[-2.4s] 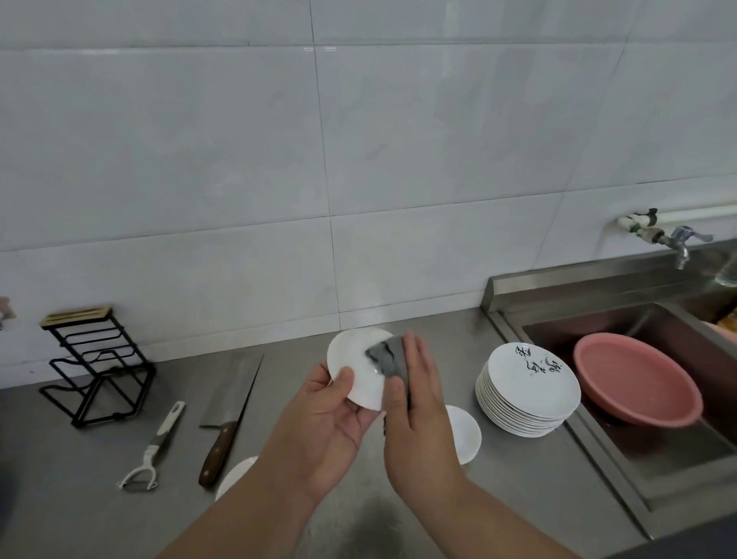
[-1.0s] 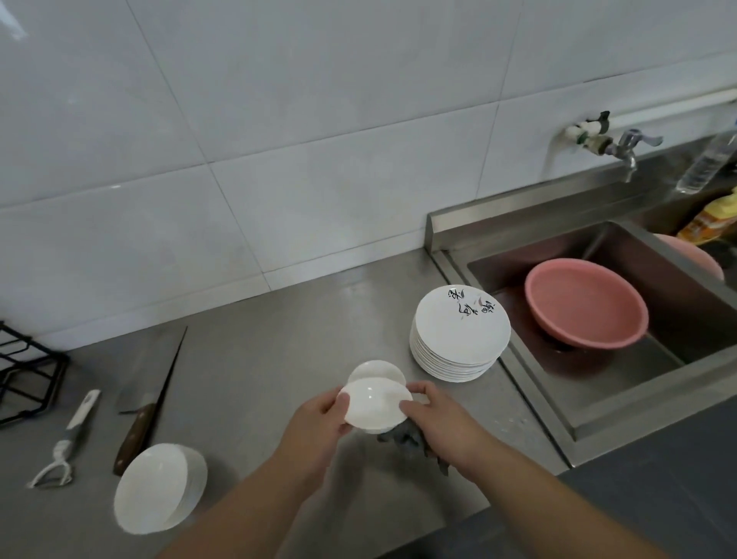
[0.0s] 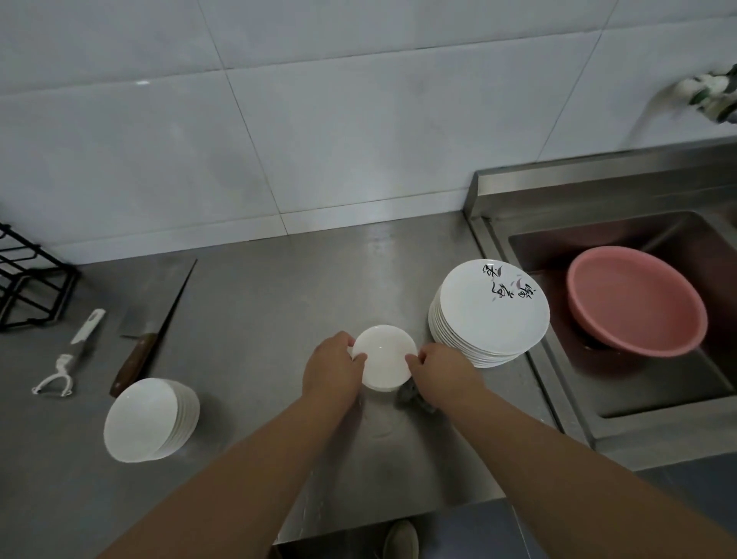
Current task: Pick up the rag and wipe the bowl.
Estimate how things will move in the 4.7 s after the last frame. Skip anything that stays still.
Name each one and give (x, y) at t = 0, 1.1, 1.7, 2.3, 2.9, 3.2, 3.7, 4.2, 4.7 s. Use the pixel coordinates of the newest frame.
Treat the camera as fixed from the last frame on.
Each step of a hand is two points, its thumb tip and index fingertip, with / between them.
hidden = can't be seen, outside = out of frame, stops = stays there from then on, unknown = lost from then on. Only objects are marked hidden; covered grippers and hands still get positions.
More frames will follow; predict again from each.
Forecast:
gray rag: (412, 395) (209, 440) (178, 425) (263, 456) (315, 489) (284, 459) (288, 444) (273, 472) (281, 456)
small white bowl: (143, 420) (159, 416) (166, 413) (246, 424) (297, 446) (287, 449) stops
left hand: (361, 351)/(354, 347) (121, 422)/(120, 393) (109, 439)/(104, 416) (196, 445)/(183, 411) (256, 462)/(254, 433) (254, 464)/(257, 440) (252, 464)/(257, 442) (249, 450)/(260, 433) (259, 446)/(262, 431)
right hand: (410, 353)/(421, 370) (184, 423)/(207, 395) (167, 415)/(183, 411) (253, 430)/(265, 440) (310, 456)/(322, 462) (284, 448)/(292, 444) (278, 506)/(297, 449) (261, 518)/(266, 467) (252, 522)/(280, 453)

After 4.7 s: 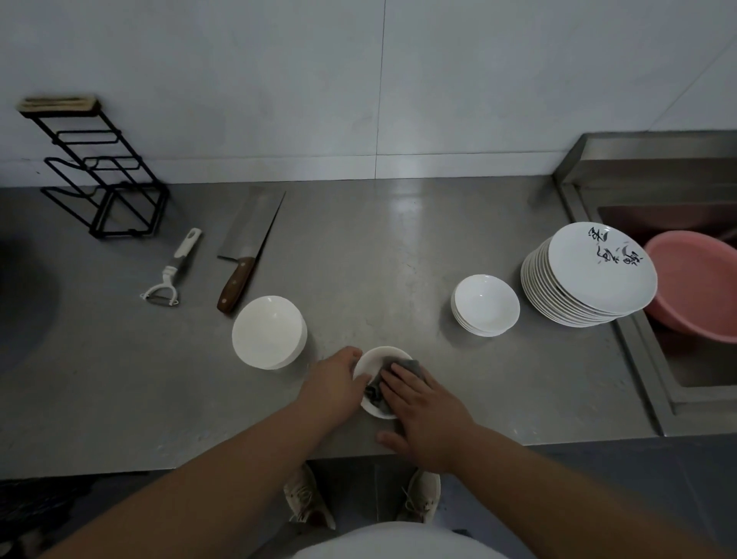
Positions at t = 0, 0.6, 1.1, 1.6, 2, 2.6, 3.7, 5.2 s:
gray rag: (391, 379) (394, 380) (403, 378) (405, 378) (407, 373) (406, 380) (434, 314) (430, 178)
small white bowl: (385, 380) (390, 380) (397, 378) (397, 377) (400, 368) (401, 361) (394, 237) (399, 200)
left hand: (366, 370)/(366, 358) (366, 359)/(364, 359) (375, 375)/(371, 365) (373, 379)/(367, 373) (377, 389)/(370, 388) (372, 362)/(369, 366) (354, 219)/(354, 240) (385, 222)/(414, 176)
right hand: (375, 430)/(383, 378) (379, 425)/(384, 376) (385, 417)/(388, 375) (388, 428)/(388, 380) (381, 406)/(390, 374) (400, 396)/(385, 391) (447, 203)/(414, 247) (460, 154)/(437, 116)

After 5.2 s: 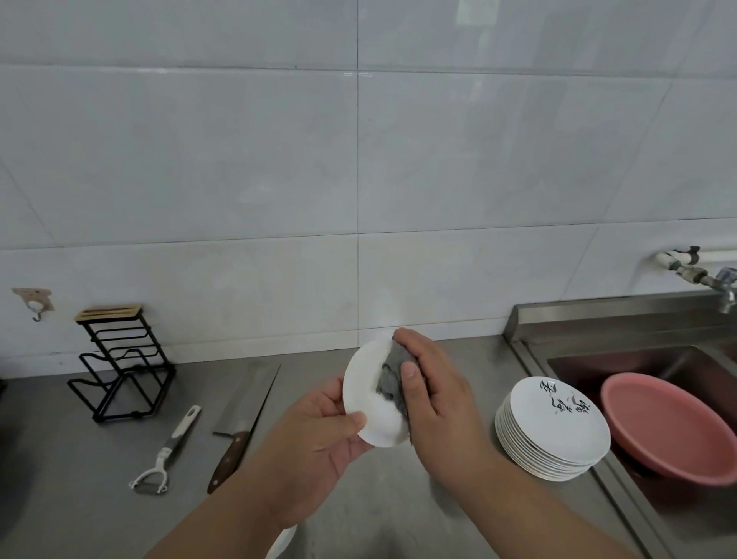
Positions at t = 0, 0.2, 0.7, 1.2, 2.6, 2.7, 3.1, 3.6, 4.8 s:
gray rag: (394, 376) (387, 395) (397, 388) (404, 382) (394, 404) (402, 406) (410, 488) outside hidden
small white bowl: (375, 392) (373, 410) (380, 414) (387, 408) (364, 384) (359, 390) (356, 436) (416, 492) (469, 459)
left hand: (367, 409)/(384, 372) (359, 379)/(393, 373) (366, 378)/(396, 378) (373, 380)/(397, 376) (345, 385)/(364, 364) (334, 388)/(351, 370) (326, 422)/(347, 412) (383, 476)/(391, 478) (441, 450)/(441, 450)
right hand: (409, 363)/(394, 335) (391, 386)/(381, 349) (400, 376)/(384, 347) (408, 374)/(393, 346) (389, 417)/(409, 362) (398, 412)/(394, 374) (400, 479)/(382, 465) (468, 490)/(448, 535) (495, 455)/(503, 474)

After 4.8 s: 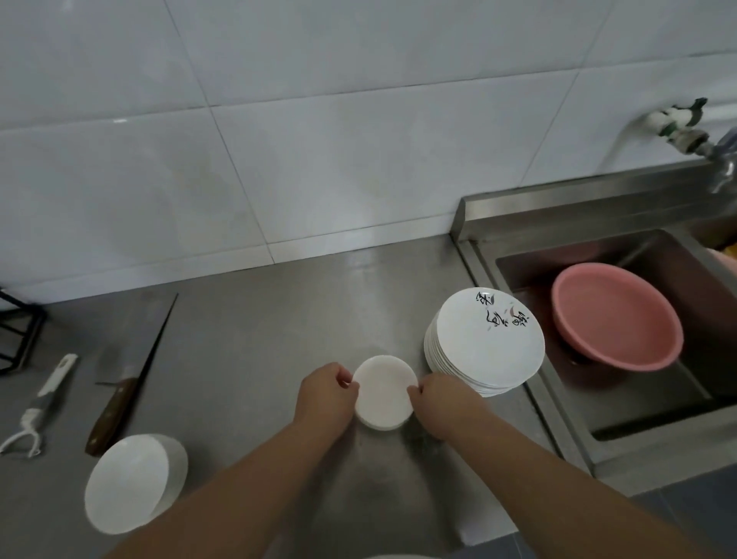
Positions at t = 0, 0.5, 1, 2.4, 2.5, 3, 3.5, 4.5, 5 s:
gray rag: hidden (406, 439) (221, 480) (160, 526) (161, 533) (224, 534) (330, 558) (290, 489) (297, 515)
small white bowl: (129, 483) (129, 483) (111, 491) (100, 491) (97, 494) (167, 504) (275, 513) (277, 514) (280, 527)
left hand: (352, 384)/(352, 384) (328, 388)/(319, 377) (109, 491)/(95, 463) (86, 489)/(85, 470) (81, 492)/(82, 473) (134, 501)/(142, 474) (245, 511)/(250, 495) (258, 523)/(262, 497) (254, 511)/(266, 498)
right hand: (413, 383)/(424, 398) (383, 391)/(404, 394) (180, 476)/(209, 436) (155, 471)/(168, 489) (156, 473)/(164, 493) (221, 485)/(230, 506) (313, 502)/(325, 511) outside/(297, 501) outside/(309, 544)

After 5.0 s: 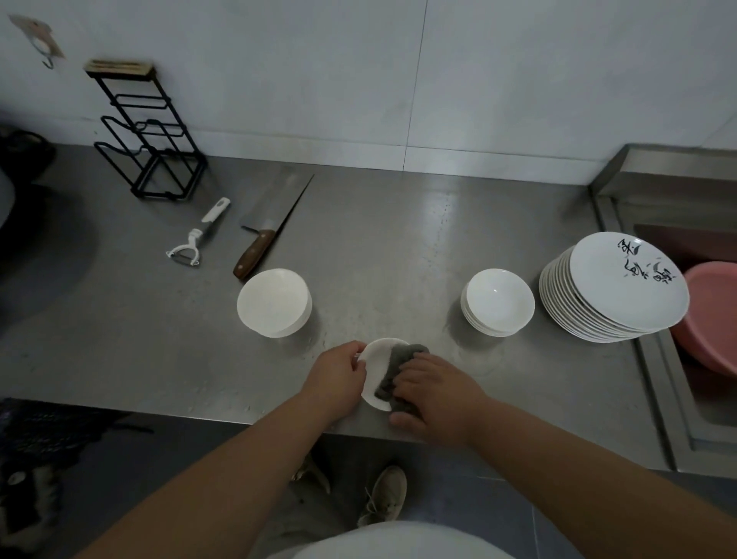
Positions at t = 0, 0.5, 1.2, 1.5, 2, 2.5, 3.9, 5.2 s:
gray rag: (401, 371) (398, 365) (395, 353) (396, 354) (396, 344) (395, 353) (492, 220) (505, 158)
small white bowl: (388, 372) (386, 359) (386, 355) (384, 346) (386, 339) (389, 343) (405, 193) (477, 197)
left hand: (363, 357)/(373, 352) (362, 370)/(363, 360) (369, 343)/(363, 340) (367, 363)/(364, 374) (363, 354)/(363, 353) (361, 349)/(359, 345) (384, 206)/(377, 167) (479, 97)/(511, 127)
right hand: (388, 414)/(402, 399) (375, 400)/(383, 373) (377, 388)/(375, 359) (370, 394)/(378, 363) (377, 379)/(381, 355) (379, 377)/(382, 375) (493, 214)/(524, 147) (554, 93)/(504, 70)

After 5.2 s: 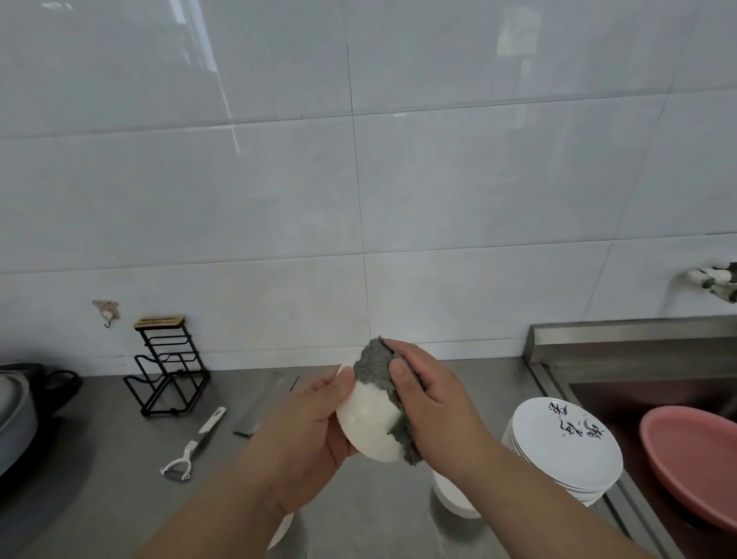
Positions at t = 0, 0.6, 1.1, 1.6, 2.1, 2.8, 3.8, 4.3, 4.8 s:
gray rag: (385, 386) (416, 391) (414, 397) (397, 392) (376, 388) (417, 557) (505, 495) (513, 522) (480, 529)
small white bowl: (373, 410) (395, 392) (392, 405) (374, 388) (354, 393) (382, 479) (466, 466) stops
left hand: (358, 365)/(387, 368) (411, 419)/(415, 377) (386, 390)/(409, 383) (365, 401)/(389, 386) (344, 400)/(369, 385) (361, 466)/(379, 464) (440, 462)/(437, 457) (442, 461)/(437, 459) (375, 467)/(368, 464)
right hand: (396, 356)/(377, 342) (433, 350)/(404, 361) (429, 359)/(400, 369) (419, 355)/(391, 355) (393, 372)/(395, 362) (409, 476)/(407, 506) (494, 473)/(510, 497) (494, 476)/(511, 493) (445, 480)/(460, 495)

